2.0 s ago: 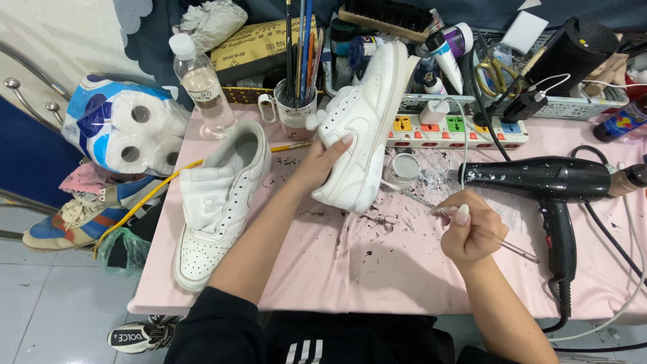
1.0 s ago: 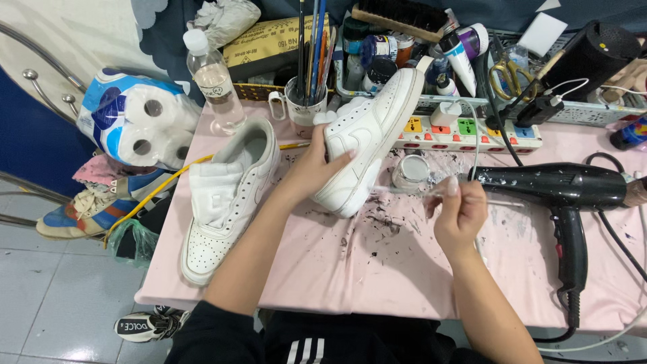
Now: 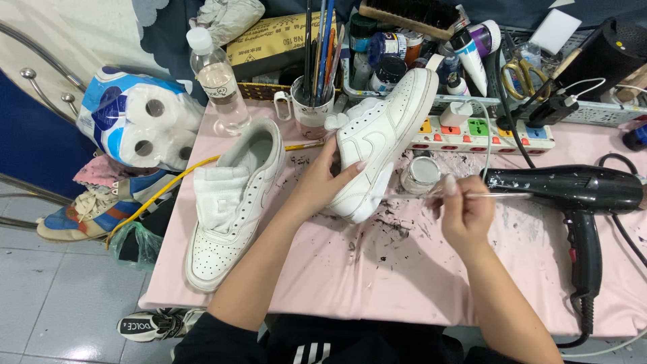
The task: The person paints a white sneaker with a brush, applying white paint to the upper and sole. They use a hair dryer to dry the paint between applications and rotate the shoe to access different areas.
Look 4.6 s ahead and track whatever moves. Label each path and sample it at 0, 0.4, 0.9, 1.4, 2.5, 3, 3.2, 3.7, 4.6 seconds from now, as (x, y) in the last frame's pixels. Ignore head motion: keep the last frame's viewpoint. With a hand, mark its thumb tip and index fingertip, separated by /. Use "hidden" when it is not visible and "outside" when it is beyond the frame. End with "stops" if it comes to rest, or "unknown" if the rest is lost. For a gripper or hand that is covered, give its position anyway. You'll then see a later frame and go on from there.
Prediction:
thin paintbrush: (457, 195) (455, 199) (436, 205) (454, 187) (473, 170) (459, 195) (476, 170) (470, 182) (444, 230)
right hand: (446, 187)/(446, 200) (443, 189)/(442, 202) (433, 191)/(435, 203) (449, 177)/(450, 187) (471, 160)/(470, 168) (466, 184)/(460, 190) (479, 164)/(472, 167) (474, 175)/(470, 182) (446, 219)/(443, 220)

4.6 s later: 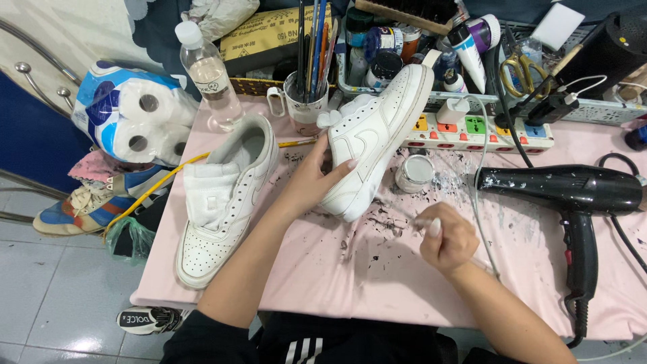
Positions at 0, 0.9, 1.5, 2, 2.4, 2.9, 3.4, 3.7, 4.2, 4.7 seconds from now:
thin paintbrush: (435, 233) (383, 260) (419, 250) (402, 254) (401, 254) (398, 251) (436, 239) (422, 224) (458, 198) (406, 261)
right hand: (437, 221)/(434, 222) (382, 246)/(388, 258) (404, 236)/(408, 244) (397, 239)/(403, 247) (398, 238)/(406, 249) (394, 240)/(402, 249) (421, 229)/(426, 230) (415, 217)/(418, 224) (454, 190)/(449, 194) (401, 247)/(404, 252)

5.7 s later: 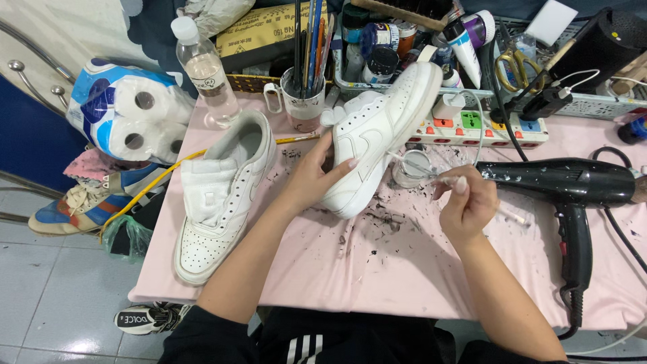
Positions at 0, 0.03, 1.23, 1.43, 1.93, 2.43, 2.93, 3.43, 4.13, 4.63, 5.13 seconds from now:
thin paintbrush: (458, 188) (458, 189) (476, 183) (452, 208) (484, 191) (451, 202) (428, 211) (434, 208) (417, 239) (433, 234) (397, 257)
right hand: (458, 183)/(457, 182) (457, 185)/(456, 183) (481, 185)/(477, 183) (450, 204)/(449, 202) (485, 180)/(473, 176) (448, 196)/(450, 192) (433, 196)/(434, 209) (432, 196)/(432, 193) (408, 224)/(417, 230) (431, 223)/(427, 224) (395, 239)/(392, 247)

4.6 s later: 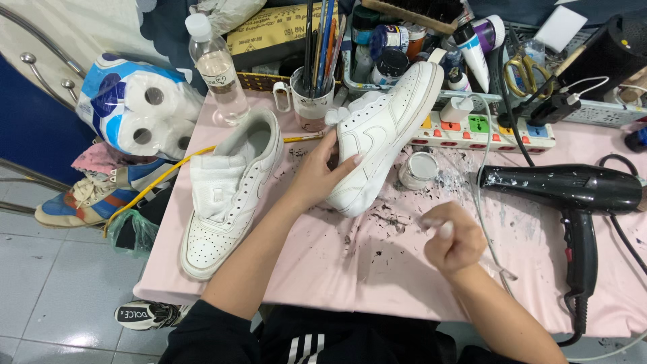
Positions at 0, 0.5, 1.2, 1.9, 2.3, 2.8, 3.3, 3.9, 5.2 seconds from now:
thin paintbrush: (443, 235) (405, 257) (398, 259) (422, 252) (427, 249) (400, 258) (403, 246) (458, 215) (477, 202)
left hand: (359, 160)/(346, 122) (357, 158)/(343, 120) (357, 158)/(343, 119) (358, 158)/(344, 119) (359, 159)/(345, 121) (359, 159)/(345, 120) (357, 160)/(345, 122) (360, 165)/(348, 126) (361, 173)/(351, 132)
right hand: (441, 223)/(437, 225) (402, 240)/(399, 247) (395, 244)/(402, 255) (414, 235)/(406, 240) (411, 232)/(411, 239) (392, 246)/(401, 253) (398, 235)/(405, 242) (443, 207)/(439, 213) (469, 192)/(465, 198)

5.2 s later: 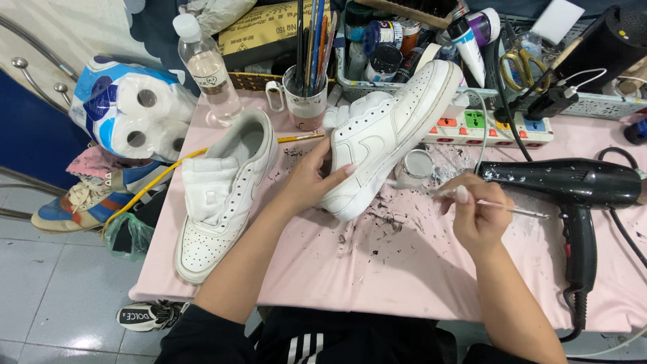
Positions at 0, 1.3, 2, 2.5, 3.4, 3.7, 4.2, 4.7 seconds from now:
thin paintbrush: (467, 199) (476, 211) (472, 188) (492, 181) (469, 200) (473, 190) (459, 209) (443, 211)
right hand: (459, 190)/(455, 196) (468, 202)/(469, 190) (470, 179)/(471, 180) (490, 174)/(491, 169) (464, 187)/(466, 190) (475, 187)/(469, 183) (462, 193)/(463, 199) (438, 199)/(441, 206)

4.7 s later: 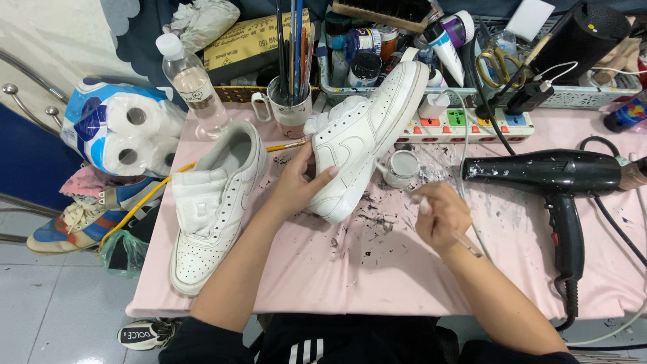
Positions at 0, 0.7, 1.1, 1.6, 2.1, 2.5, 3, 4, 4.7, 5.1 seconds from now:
thin paintbrush: (429, 209) (425, 235) (406, 250) (438, 214) (379, 261) (411, 239) (374, 260) (383, 252) (373, 256) (405, 238)
right hand: (423, 198)/(427, 205) (417, 228)/(415, 228) (401, 235)/(404, 244) (438, 201)/(434, 207) (378, 247)/(384, 258) (409, 231)/(410, 237) (369, 251)/(378, 262) (379, 237)/(384, 248) (368, 251)/(382, 255) (402, 233)/(404, 231)

